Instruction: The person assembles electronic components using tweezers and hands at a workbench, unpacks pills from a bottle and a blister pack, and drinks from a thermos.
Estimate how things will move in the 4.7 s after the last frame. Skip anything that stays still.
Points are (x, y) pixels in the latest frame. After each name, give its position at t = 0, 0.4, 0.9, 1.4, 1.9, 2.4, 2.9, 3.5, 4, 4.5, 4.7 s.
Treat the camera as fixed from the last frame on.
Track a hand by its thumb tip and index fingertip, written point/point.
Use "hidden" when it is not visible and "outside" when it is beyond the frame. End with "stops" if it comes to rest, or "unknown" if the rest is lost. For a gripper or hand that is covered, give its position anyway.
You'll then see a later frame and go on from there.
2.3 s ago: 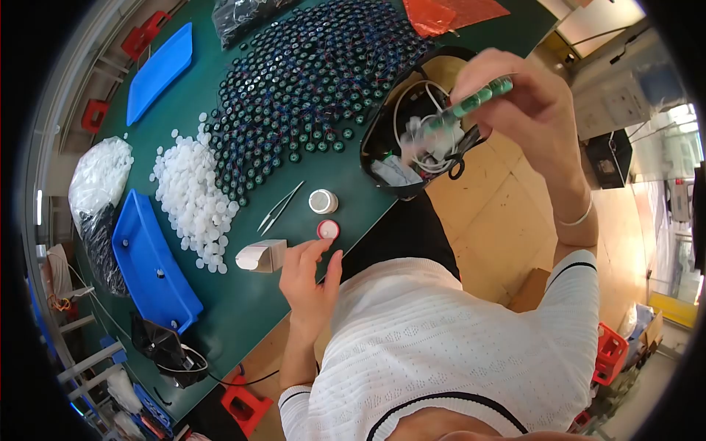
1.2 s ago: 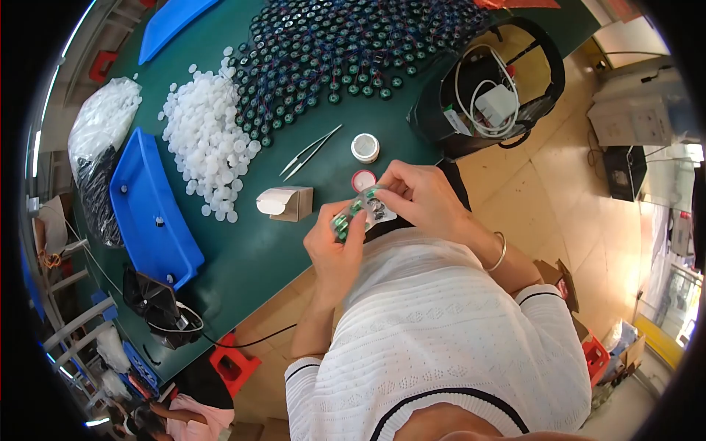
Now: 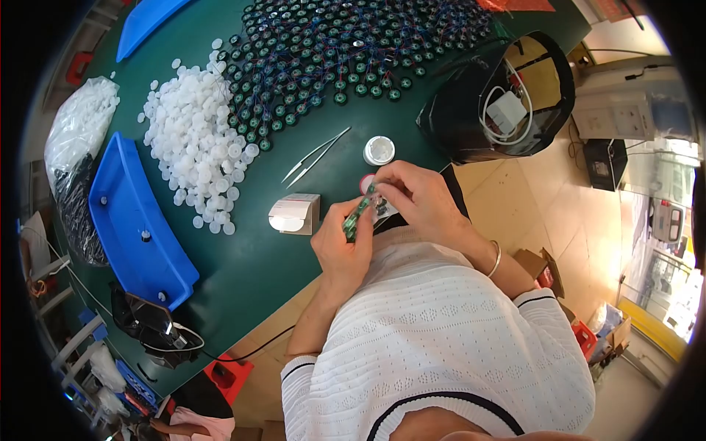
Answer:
blister pack of green capsules: (366, 211) (368, 211) (371, 211) (371, 210) (375, 213) (376, 211) (380, 200) (381, 202) (379, 202) (377, 206) (375, 206)
right hand: (379, 188)/(386, 182) (381, 197)/(388, 188) (380, 196)/(384, 186) (380, 192)/(384, 184) (391, 208)/(386, 196) (383, 202)/(390, 199) (379, 193)/(391, 190) stops

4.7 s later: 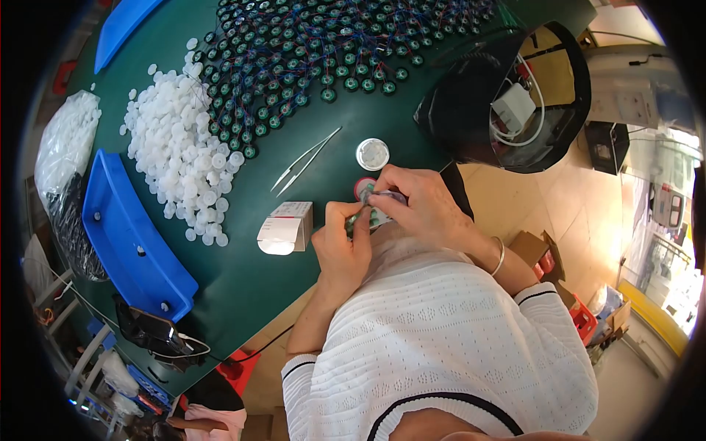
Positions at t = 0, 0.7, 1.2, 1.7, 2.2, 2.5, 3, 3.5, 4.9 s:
blister pack of green capsules: (372, 209) (370, 209) (365, 207) (361, 200) (362, 200) (368, 217) (498, 185) (520, 83) (520, 83)
left hand: (367, 213)/(358, 208) (367, 209)/(356, 204) (363, 210)/(352, 203) (361, 202)/(351, 195) (364, 200)/(350, 199) (362, 216)/(348, 211) (380, 255)/(370, 228) (336, 274)/(335, 275) (334, 251)/(322, 258)
right hand: (376, 199)/(385, 193) (375, 198)/(382, 190) (377, 203)/(381, 194) (373, 194)/(381, 186) (377, 197)/(382, 188) (390, 216)/(387, 199) (555, 200)/(577, 195) (403, 234)/(397, 227) unknown

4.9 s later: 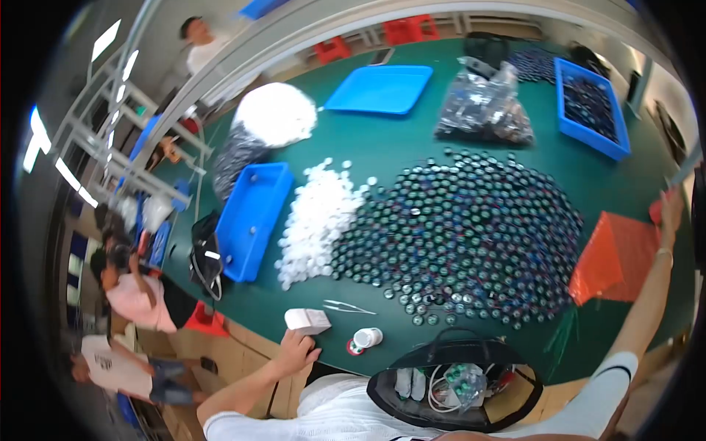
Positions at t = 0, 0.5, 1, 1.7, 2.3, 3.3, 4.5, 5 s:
red pill bottle cap: (355, 347) (355, 347) (355, 347) (355, 347) (355, 347) (345, 358) hidden hidden
coral thermos body: (660, 212) (667, 199) (345, 375) (310, 332) stops
coral thermos lid: hidden (687, 192) (322, 394) (298, 329) stops
green capsules: (357, 345) (357, 345) (357, 345) (357, 345) (357, 345) (346, 357) hidden hidden
left hand: (318, 352)/(309, 347) (319, 348)/(308, 347) (312, 341)/(288, 304) (290, 326)/(268, 304) (329, 379)/(324, 375) (323, 371)/(320, 367) unknown
right hand: (667, 191)/(674, 181) (676, 193)/(687, 166) (302, 401)/(282, 370) (288, 345)/(277, 326) (383, 439)/(379, 436) (334, 368)/(346, 357) unknown

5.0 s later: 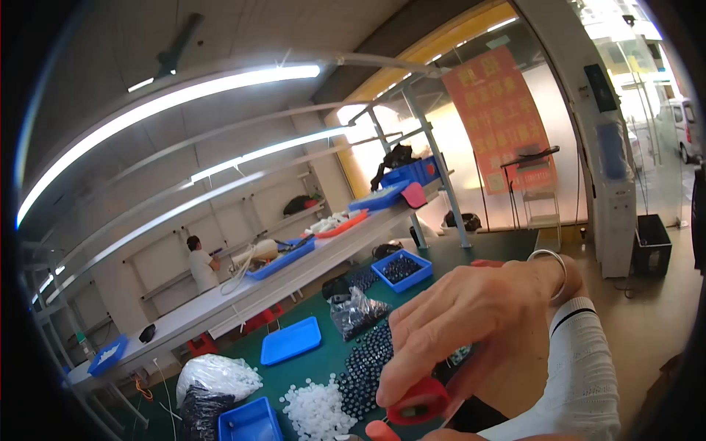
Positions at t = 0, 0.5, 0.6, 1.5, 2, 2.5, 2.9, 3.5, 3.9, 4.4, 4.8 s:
red pill bottle cap: (417, 402) (395, 338) (395, 339) (404, 397) (405, 400) (431, 415) (425, 420) (398, 440) outside (357, 430) (345, 434)
small white pill bottle: (409, 404) (409, 404) (409, 404) (409, 404) (407, 407) (433, 429) (428, 435) outside outside outside outside
green capsules: (414, 412) (396, 343) (395, 343) hidden hidden hidden hidden hidden hidden hidden hidden
left hand: (429, 439)/(426, 439) (430, 439)/(430, 437) (431, 438)/(431, 437) (426, 427)/(399, 419) (415, 407)/(400, 398) (440, 429)/(434, 419) (436, 435)/(426, 426) outside outside outside outside/(337, 440)
right hand: (442, 399)/(384, 379) (407, 348)/(389, 332) (408, 348)/(388, 331) (408, 404)/(398, 390) (412, 400)/(400, 393) (436, 418)/(424, 413) (432, 421)/(416, 415) outside/(387, 437) outside/(374, 437) (360, 437)/(348, 425) (340, 438)/(341, 429)

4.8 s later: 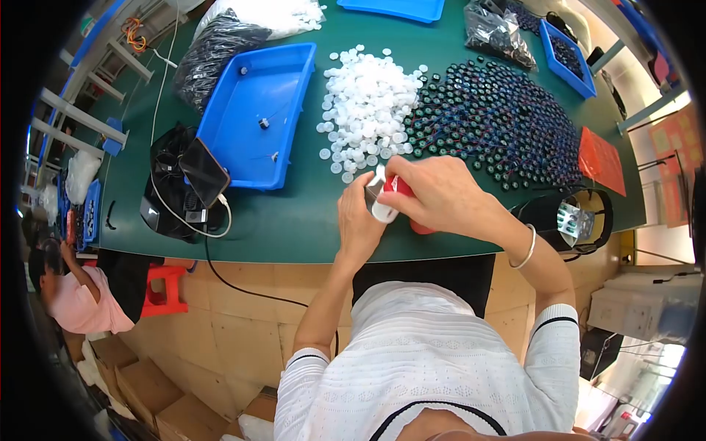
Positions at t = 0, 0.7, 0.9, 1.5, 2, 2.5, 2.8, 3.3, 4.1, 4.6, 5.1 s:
red pill bottle cap: (398, 190) (383, 186) (389, 187) (393, 197) hidden hidden hidden hidden hidden hidden hidden
small white medicine carton: (375, 187) (383, 188) (391, 189) (393, 192) (388, 192) (411, 182) (472, 183) (618, 224) (566, 229) stops
coral thermos body: (421, 226) (421, 226) (421, 226) (421, 226) (421, 226) (421, 226) (421, 226) (421, 226) (414, 213) hidden hidden
left hand: (394, 204)/(371, 175) (397, 199)/(377, 172) (403, 203)/(381, 170) (406, 207)/(382, 172) (404, 210)/(378, 164) (425, 201)/(412, 157) (457, 212)/(459, 168) (539, 248)/(557, 199) (449, 236)/(430, 193) (458, 254)/(453, 209) (507, 278)/(514, 245)
right hand: (389, 196)/(401, 179) (416, 164)/(411, 132) (412, 180)/(402, 155) (423, 206)/(397, 189) (413, 211)/(396, 184) (441, 217)/(438, 182) (502, 225)/(509, 202) (631, 238)/(646, 215) (440, 255)/(457, 209) (456, 251)/(468, 234) (531, 292)/(542, 266)

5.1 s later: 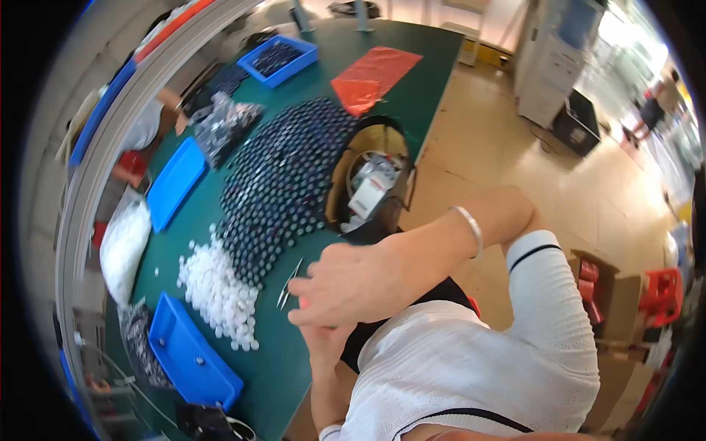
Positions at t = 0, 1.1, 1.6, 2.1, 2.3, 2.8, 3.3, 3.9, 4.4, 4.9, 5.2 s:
coral thermos body: hidden (379, 367) (389, 380) (393, 385) (395, 382) (329, 322) (363, 284) (395, 262) (419, 244) (439, 229) (417, 262)
coral thermos lid: hidden (365, 280) (381, 295) (383, 305) (380, 300) (363, 277) (406, 260) (447, 243) (468, 223) (491, 212) (490, 205)
left hand: (352, 307)/(326, 288) (368, 368)/(337, 326) (363, 374)/(343, 354) (367, 384)/(347, 370) (381, 381)/(357, 355) (351, 326)/(319, 298) (376, 291)/(363, 262) (408, 270)/(410, 234) (430, 248)/(436, 214) (461, 236)/(455, 208) (450, 260)/(434, 231)
right hand: (341, 324)/(322, 304) (410, 275)/(374, 245) (417, 289)/(377, 264) (416, 298)/(375, 276) (413, 296)/(371, 276) (383, 253)/(350, 267) (419, 240)/(391, 255) (456, 227)/(430, 238) (477, 211)/(451, 222) (497, 207)/(482, 215) (498, 201)/(481, 207)

